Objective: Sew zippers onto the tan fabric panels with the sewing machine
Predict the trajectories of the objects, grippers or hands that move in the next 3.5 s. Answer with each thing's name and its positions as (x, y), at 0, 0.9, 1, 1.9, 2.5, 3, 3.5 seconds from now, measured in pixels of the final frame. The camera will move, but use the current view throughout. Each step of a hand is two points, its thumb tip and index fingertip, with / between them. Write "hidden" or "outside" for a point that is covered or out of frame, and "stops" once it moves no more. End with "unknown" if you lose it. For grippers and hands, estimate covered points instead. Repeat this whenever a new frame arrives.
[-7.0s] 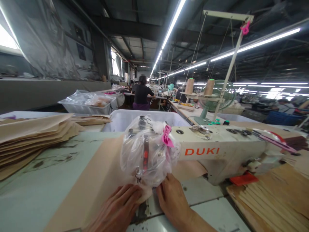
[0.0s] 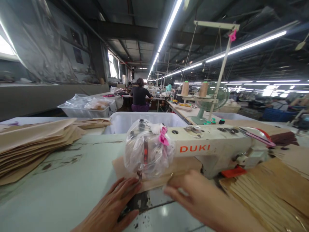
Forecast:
left hand: (133, 210)/(142, 184) (135, 211)/(141, 183) (134, 212)/(141, 183) (136, 211)/(142, 185) (136, 208)/(144, 184) (137, 208)/(146, 183) (137, 202)/(145, 180)
right hand: (165, 186)/(171, 194) (258, 102)/(256, 119) unknown

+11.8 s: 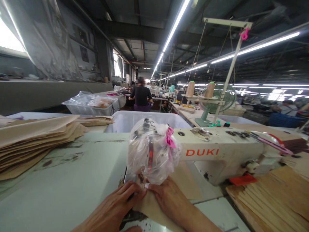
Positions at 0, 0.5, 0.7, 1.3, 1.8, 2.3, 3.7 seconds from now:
tan fabric panel with zipper: (164, 190) (163, 190) (163, 192) (163, 194) (152, 216) (167, 214) (171, 202)
left hand: (135, 228)/(146, 192) (137, 219)/(147, 189) (138, 220)/(148, 189) (139, 217)/(145, 187) (137, 203)/(142, 197) (129, 219)/(142, 194) outside/(142, 194)
right hand: (152, 191)/(141, 185) (154, 188)/(141, 180) (155, 188)/(143, 180) (155, 187)/(146, 184) (159, 186)/(161, 182) (141, 205)/(144, 186) (145, 204)/(143, 186)

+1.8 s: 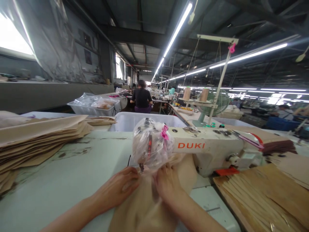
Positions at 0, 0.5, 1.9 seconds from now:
tan fabric panel with zipper: (150, 197) (162, 196) (165, 186)
left hand: (137, 185)/(142, 182) (131, 198)/(141, 179) (136, 207)/(142, 177)
right hand: (156, 175)/(157, 172) (141, 189)/(143, 175) (144, 189)/(142, 175)

